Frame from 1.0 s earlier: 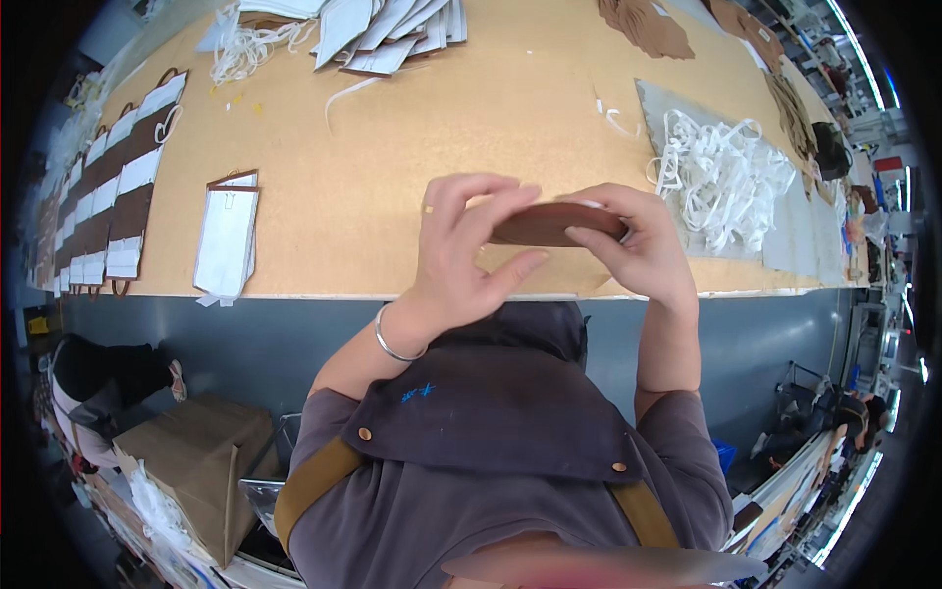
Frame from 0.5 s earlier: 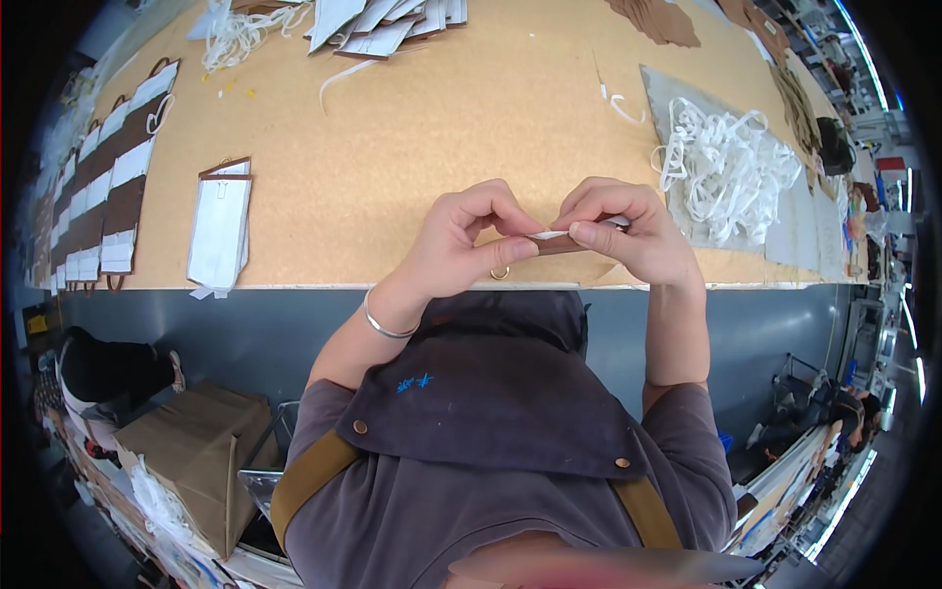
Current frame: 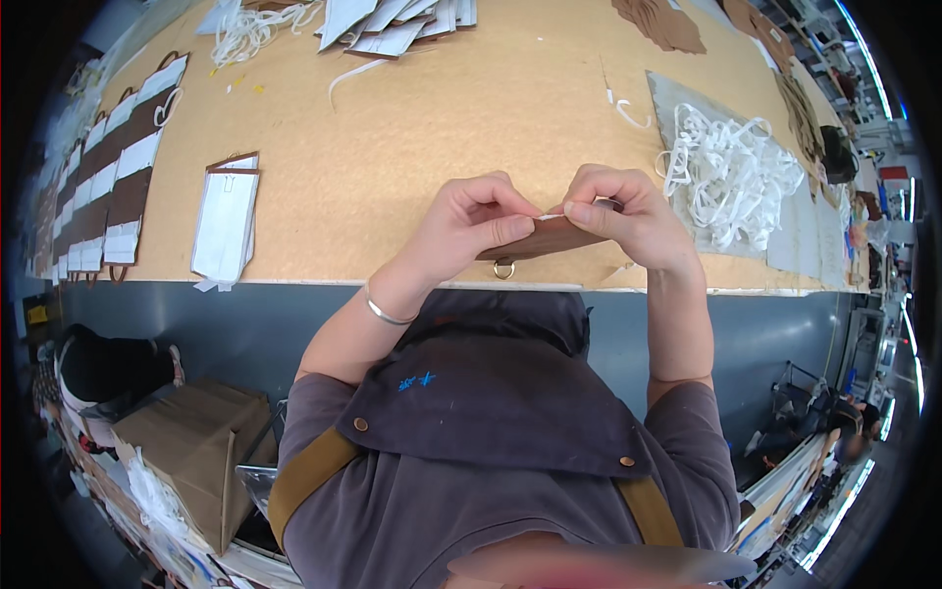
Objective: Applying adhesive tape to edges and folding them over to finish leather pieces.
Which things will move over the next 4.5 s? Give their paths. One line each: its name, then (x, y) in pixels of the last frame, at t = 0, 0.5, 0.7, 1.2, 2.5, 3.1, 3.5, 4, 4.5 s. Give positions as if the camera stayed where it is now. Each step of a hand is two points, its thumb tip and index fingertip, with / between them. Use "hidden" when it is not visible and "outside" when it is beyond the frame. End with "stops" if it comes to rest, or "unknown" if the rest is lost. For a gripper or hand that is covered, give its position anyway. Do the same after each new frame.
brown leather piece with white lining and metal ring: (542, 239) (540, 238) (540, 232) (533, 233) (519, 233) (512, 236) (530, 241) (525, 228) (520, 237)
pink template card: hidden hidden hidden hidden hidden (529, 187) (527, 247) (526, 231) (520, 240)
left hand: (531, 229)/(535, 216) (517, 216)/(531, 199) (519, 218)/(529, 202) (516, 214)/(522, 192) (502, 200)/(499, 194) (456, 167)/(467, 159) (509, 193)/(508, 153) (501, 188)/(481, 138) (498, 200)/(486, 149)
right hand: (566, 212)/(573, 221) (560, 207)/(565, 217) (558, 202)/(563, 212) (549, 202)/(552, 212) (527, 194)/(532, 203) (556, 244)/(553, 231) (568, 190)/(574, 163) (561, 180)/(575, 158) (572, 183)/(556, 186)

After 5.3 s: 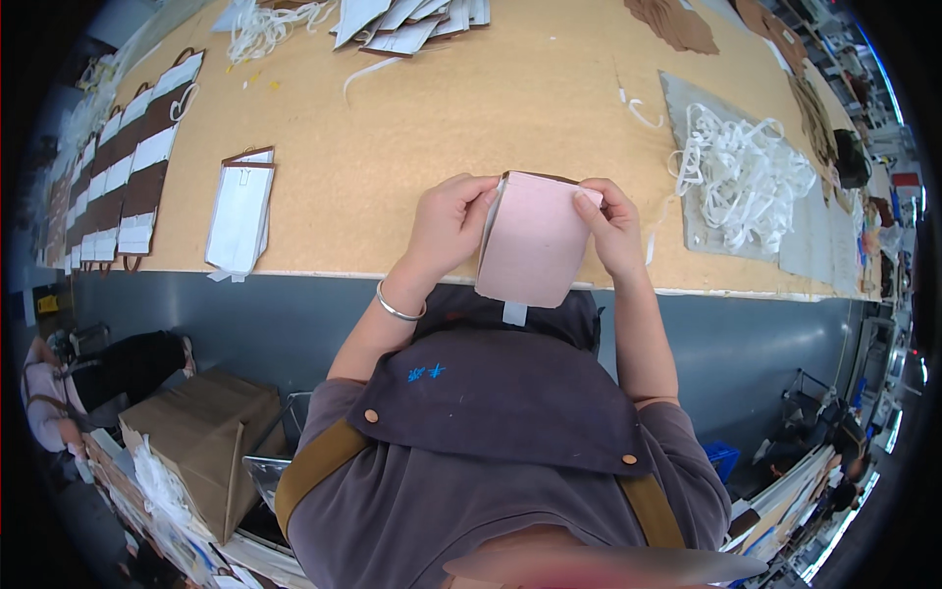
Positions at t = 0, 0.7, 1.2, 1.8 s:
brown leather piece with white lining and metal ring: (523, 239) (504, 232) (513, 249) (516, 249)
pink template card: (536, 241) (610, 237) (616, 227) (616, 227)
left hand: (493, 194)/(497, 187) (471, 199)/(471, 158) (495, 247)/(511, 218) (493, 245)/(515, 216)
right hand: (576, 197)/(575, 191) (642, 193)/(653, 170) (532, 213)/(525, 190) (528, 198)/(529, 175)

